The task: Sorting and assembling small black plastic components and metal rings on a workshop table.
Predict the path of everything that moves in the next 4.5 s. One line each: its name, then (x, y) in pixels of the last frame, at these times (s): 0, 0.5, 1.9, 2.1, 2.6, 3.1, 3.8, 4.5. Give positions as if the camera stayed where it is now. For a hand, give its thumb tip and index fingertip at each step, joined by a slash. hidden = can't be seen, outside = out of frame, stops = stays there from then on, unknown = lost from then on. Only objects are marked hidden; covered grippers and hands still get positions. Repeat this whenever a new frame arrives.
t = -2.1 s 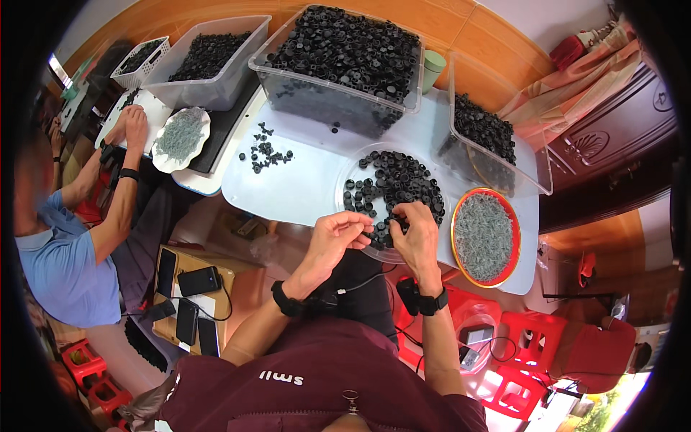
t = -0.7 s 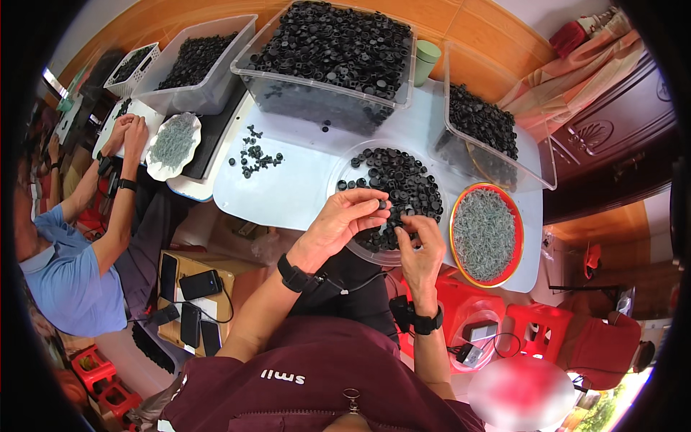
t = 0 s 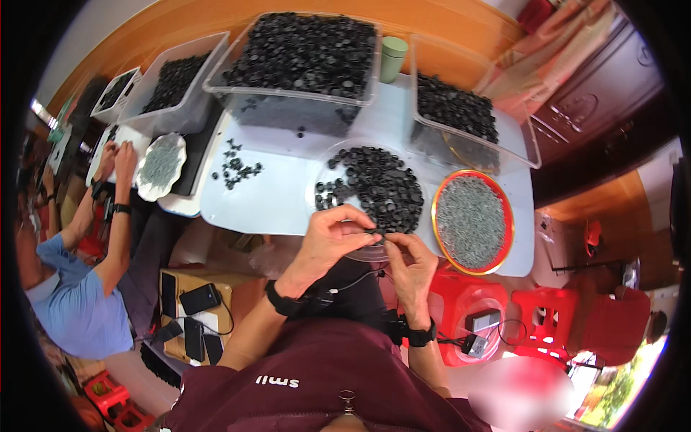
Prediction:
small black plastic disc: (374, 231) (346, 230) (373, 245) (372, 246) (372, 261) (372, 256) (380, 256) (402, 248)
left hand: (370, 237)/(370, 227) (339, 228)/(345, 221) (364, 244)/(371, 237) (365, 248)/(369, 239) (366, 261)/(371, 256) (364, 255)/(369, 251) (369, 249)/(373, 252) (372, 229)/(371, 220)
right hand: (388, 243)/(389, 236) (466, 246)/(468, 241) (385, 252)/(384, 246) (385, 252)/(384, 248) (381, 264)/(381, 258) (377, 261)/(381, 255) (375, 261)/(385, 254) (397, 254)/(405, 246)

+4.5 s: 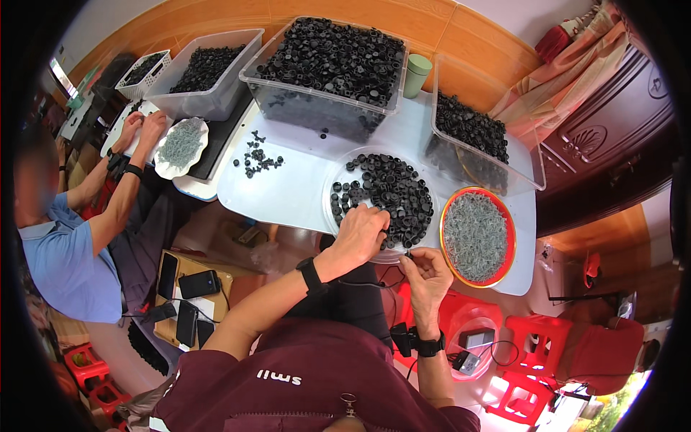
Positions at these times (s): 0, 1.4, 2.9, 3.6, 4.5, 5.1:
small black plastic disc: (409, 255) (379, 243) (385, 258) (386, 256) (381, 254) (382, 260)
round black plastic cap: hidden (376, 239) (383, 254) (384, 252) (379, 251) (380, 258)
left hand: (382, 235)/(382, 226) (366, 235)/(377, 231) (372, 258)/(383, 244) (373, 255)/(382, 243) (369, 255)/(379, 243) (371, 260)/(383, 251)
right hand: (404, 260)/(412, 252) (384, 247)/(385, 235) (384, 264)/(393, 259) (388, 262)/(396, 255) (383, 261)/(391, 254) (382, 264)/(390, 253)

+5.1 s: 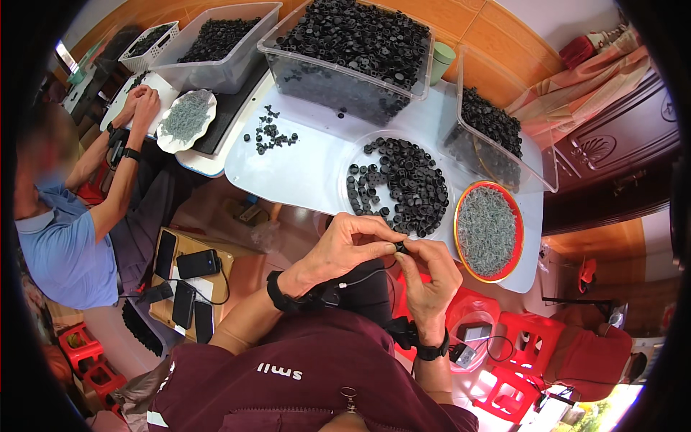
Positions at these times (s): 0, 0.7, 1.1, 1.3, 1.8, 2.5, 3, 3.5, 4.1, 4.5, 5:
left hand: (390, 248)/(402, 239) (385, 241)/(399, 236) (387, 238)/(402, 234) (388, 238)/(402, 233) (390, 243)/(392, 238) (358, 203)/(354, 181) (346, 165)/(337, 146) (350, 159)/(339, 145) (350, 161)/(340, 147) (349, 162)/(340, 148) (342, 163)/(336, 149)
right hand: (401, 253)/(410, 242) (393, 247)/(406, 243) (393, 244)/(407, 241) (394, 242)/(408, 238) (387, 244)/(399, 238) (487, 166)/(493, 161) (415, 232)/(431, 218) (415, 227)/(427, 214) stops

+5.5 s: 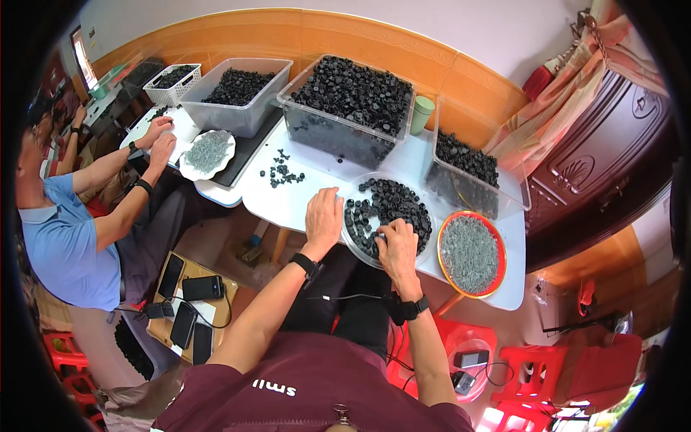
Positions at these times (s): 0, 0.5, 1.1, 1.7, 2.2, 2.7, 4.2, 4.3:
small black plastic disc: hidden (375, 236) (375, 233) (381, 237) (371, 245) (373, 248) (383, 256) (383, 255)
left hand: (341, 199)/(337, 190) (341, 204)/(337, 192) (370, 227)/(374, 228) (375, 229)/(380, 230) (365, 239)/(372, 237) (366, 245)/(373, 240) (376, 254)/(382, 248) (376, 254)/(383, 248)
right hand: (379, 239)/(381, 228) (377, 242)/(378, 232) (374, 239)/(379, 227) (381, 243)/(385, 231) (433, 252)/(439, 244) (454, 250)/(457, 241) (389, 254)/(389, 252) (389, 255)/(389, 253)

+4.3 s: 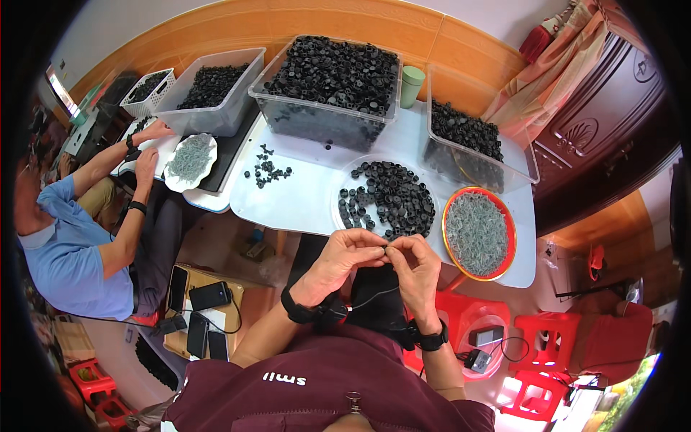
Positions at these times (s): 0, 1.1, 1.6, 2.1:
small black plastic disc: (384, 249) (386, 256) (412, 250) (406, 257)
left hand: (377, 249)/(384, 242) (378, 254)/(384, 252) (383, 232)/(382, 228) (383, 224)/(382, 219)
right hand: (391, 249)/(391, 246) (388, 261)/(391, 255) (410, 255)/(414, 248) (406, 262)/(412, 252)

